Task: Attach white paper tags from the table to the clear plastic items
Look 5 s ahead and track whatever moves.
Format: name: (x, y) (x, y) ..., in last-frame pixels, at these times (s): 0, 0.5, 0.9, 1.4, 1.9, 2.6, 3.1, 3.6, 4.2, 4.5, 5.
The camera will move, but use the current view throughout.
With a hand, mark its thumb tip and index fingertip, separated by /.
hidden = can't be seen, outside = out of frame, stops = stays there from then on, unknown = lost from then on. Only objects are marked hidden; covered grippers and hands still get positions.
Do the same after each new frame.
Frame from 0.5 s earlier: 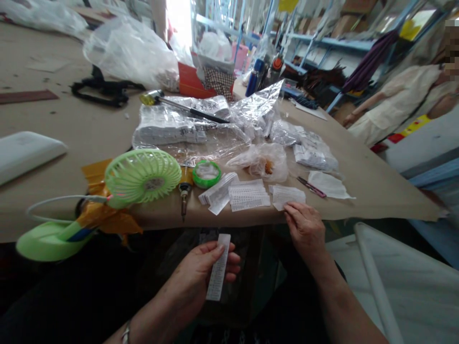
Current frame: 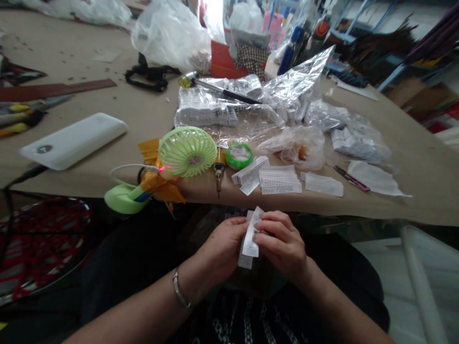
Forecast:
white paper tag bunch: (247, 247) (243, 241) (242, 243) (244, 254) (236, 246) (227, 243) (215, 210) (215, 202) (216, 203) (216, 204) (217, 213)
white paper tag: (252, 233) (241, 242) hidden hidden hidden hidden hidden hidden hidden hidden hidden
left hand: (262, 224)/(263, 225) (255, 223)/(257, 223) (252, 224)/(259, 229) (259, 236)/(259, 248) (247, 230)/(251, 236) (237, 224)/(240, 235) (217, 211)/(220, 220) (212, 198)/(215, 207) (212, 201)/(218, 208) (212, 204)/(219, 210) (212, 211)/(218, 217)
right hand: (263, 240)/(257, 239) (251, 246)/(244, 248) (264, 232)/(261, 218) (254, 240)/(245, 232) (248, 231)/(241, 217) (238, 220)/(240, 223) (220, 208)/(221, 212) (220, 200)/(220, 201) (221, 200)/(221, 203) (222, 203)/(222, 206) (240, 214)/(235, 207)

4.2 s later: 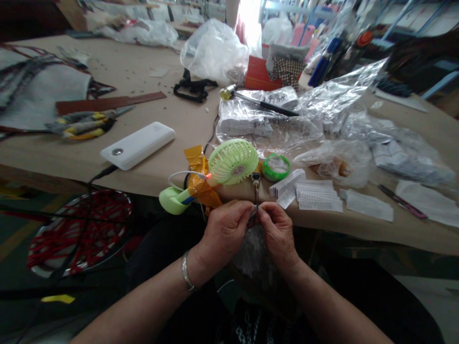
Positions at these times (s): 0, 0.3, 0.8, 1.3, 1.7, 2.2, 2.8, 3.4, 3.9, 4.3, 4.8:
white paper tag bunch: (254, 213) (255, 214) (254, 223) hidden hidden hidden hidden hidden hidden hidden hidden
white paper tag bunch: hidden hidden hidden (283, 199) (288, 204) (284, 229) (284, 241) (286, 248) (286, 249) (286, 250) (282, 248)
white paper tag: hidden hidden hidden hidden hidden hidden (314, 208) (286, 250) hidden hidden hidden
white paper tag: hidden hidden hidden hidden hidden hidden hidden hidden hidden (379, 216) (281, 251)
left hand: (252, 211)/(255, 218) (252, 213)/(256, 220) (250, 220)/(255, 227) (259, 234)/(264, 235) (283, 212)/(292, 223) (294, 220)/(296, 222) (293, 226)/(297, 229) (304, 235)/(304, 234) (298, 235)/(299, 237) (297, 236)/(299, 239) (294, 235)/(294, 235)
right hand: (260, 210)/(259, 213) (260, 213)/(260, 216) (280, 227)/(275, 220) (291, 209)/(284, 204) (294, 215)/(289, 216) (301, 235)/(295, 226) (321, 216)/(315, 214) (293, 254)/(285, 257) (352, 222)/(355, 207) (368, 225)/(364, 219) (289, 261)/(279, 262)

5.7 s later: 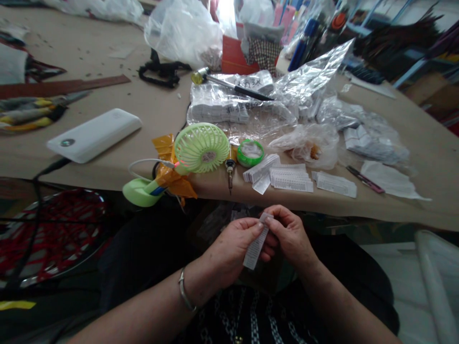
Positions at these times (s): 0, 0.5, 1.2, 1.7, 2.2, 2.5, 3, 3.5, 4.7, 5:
white paper tag bunch: (257, 242) (250, 244) (244, 243) (239, 248) (230, 236) (231, 220) (225, 206) (227, 198) (226, 213) hidden
left hand: (268, 224)/(273, 235) (263, 229)/(265, 236) (258, 226)/(259, 236) (258, 232)/(255, 250) (241, 221)/(241, 239) (238, 220)/(236, 239) (222, 203)/(229, 206) (222, 194)/(227, 203) (224, 211)/(230, 214) (226, 217)/(233, 214)
right hand: (265, 219)/(267, 221) (261, 229)/(259, 211) (255, 221)/(256, 223) (249, 235)/(245, 229) (243, 219)/(245, 218) (237, 216)/(238, 219) (228, 203)/(230, 207) (230, 194)/(231, 198) (260, 207)/(256, 198) (262, 193)/(259, 187)

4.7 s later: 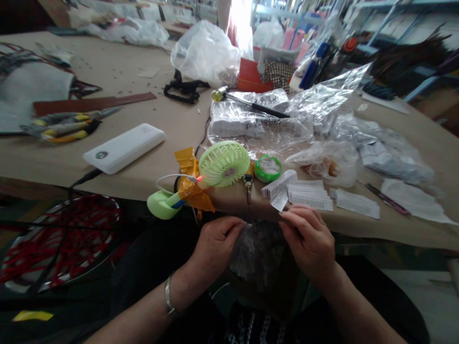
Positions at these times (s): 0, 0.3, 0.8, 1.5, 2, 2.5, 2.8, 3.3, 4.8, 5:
white paper tag bunch: hidden (278, 202) (280, 210) (274, 239) (280, 243) (276, 247) (278, 248) (279, 252) (270, 265) (268, 266)
white paper tag: hidden hidden hidden (302, 205) (281, 241) hidden hidden hidden hidden hidden
white paper tag: hidden hidden hidden hidden hidden hidden (345, 206) (325, 226) hidden hidden
left hand: (243, 226)/(248, 229) (244, 232)/(250, 229) (275, 215)/(284, 223) (284, 228)/(286, 230) (293, 230)/(297, 233) (288, 233)/(292, 240) (287, 234)/(291, 242) (287, 235)/(293, 244) (284, 247)/(287, 262) (282, 247)/(284, 259)
right hand: (282, 225)/(278, 215) (281, 209)/(278, 203) (283, 226)/(278, 228) (309, 213)/(303, 208) (287, 246)/(279, 251) (328, 226)/(338, 207) (347, 221)/(345, 209) (328, 238)/(325, 236) (278, 237)/(280, 241) (276, 240)/(275, 239)

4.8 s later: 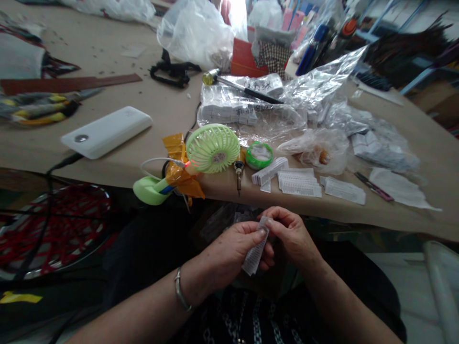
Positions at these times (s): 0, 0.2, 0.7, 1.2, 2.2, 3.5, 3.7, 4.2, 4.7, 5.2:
white paper tag bunch: (256, 247) (254, 249) (252, 245) (246, 243) (235, 203) (235, 209) (236, 219) hidden hidden hidden
white paper tag bunch: hidden hidden hidden hidden hidden hidden hidden hidden (263, 185) (263, 196)
left hand: (270, 230)/(272, 244) (269, 231)/(270, 242) (267, 233)/(269, 239) (259, 228)/(260, 239) (233, 200)/(238, 207) (231, 207)/(236, 213) (231, 216)/(237, 221) (229, 224)/(235, 222) (235, 229)/(241, 227) (257, 205)/(265, 212)
right hand: (265, 221)/(267, 226) (263, 224)/(263, 224) (261, 229)/(256, 211) (258, 224)/(254, 209) (240, 198)/(239, 203) (251, 207)/(248, 204) (265, 183)/(258, 173) (271, 162)/(270, 157) (262, 198)/(259, 188) (267, 214)/(261, 215)

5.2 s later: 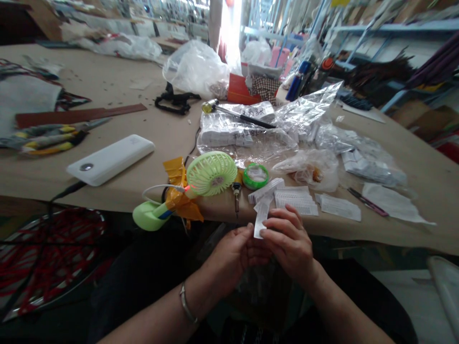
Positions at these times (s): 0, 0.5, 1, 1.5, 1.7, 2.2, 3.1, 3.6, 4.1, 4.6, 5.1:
white paper tag bunch: (262, 218) (257, 253) (260, 259) (266, 261) (266, 263) (264, 265) (264, 269) (260, 268) (258, 271) (258, 285) (253, 276)
white paper tag: hidden hidden (293, 215) (268, 256) (267, 262) hidden hidden hidden hidden hidden hidden
white paper tag: hidden hidden hidden hidden hidden hidden (346, 228) (260, 270) hidden hidden hidden
left hand: (257, 227)/(265, 234) (268, 237)/(270, 239) (270, 242)/(274, 243) (274, 243)/(278, 244) (275, 242)/(280, 246) (274, 247)/(276, 250) (273, 250)/(278, 255) (269, 250)/(271, 252) (267, 251)/(273, 255) (274, 267)/(275, 281) (267, 259)/(267, 272)
right hand: (267, 237)/(261, 238) (290, 224)/(288, 209) (301, 222)/(295, 219) (274, 264)/(269, 269) (273, 269)/(267, 274) (322, 227)/(334, 206) (338, 237)/(335, 230) (266, 276)/(257, 279) (276, 273)/(272, 253) (268, 270)/(260, 263) (265, 259)/(257, 239)

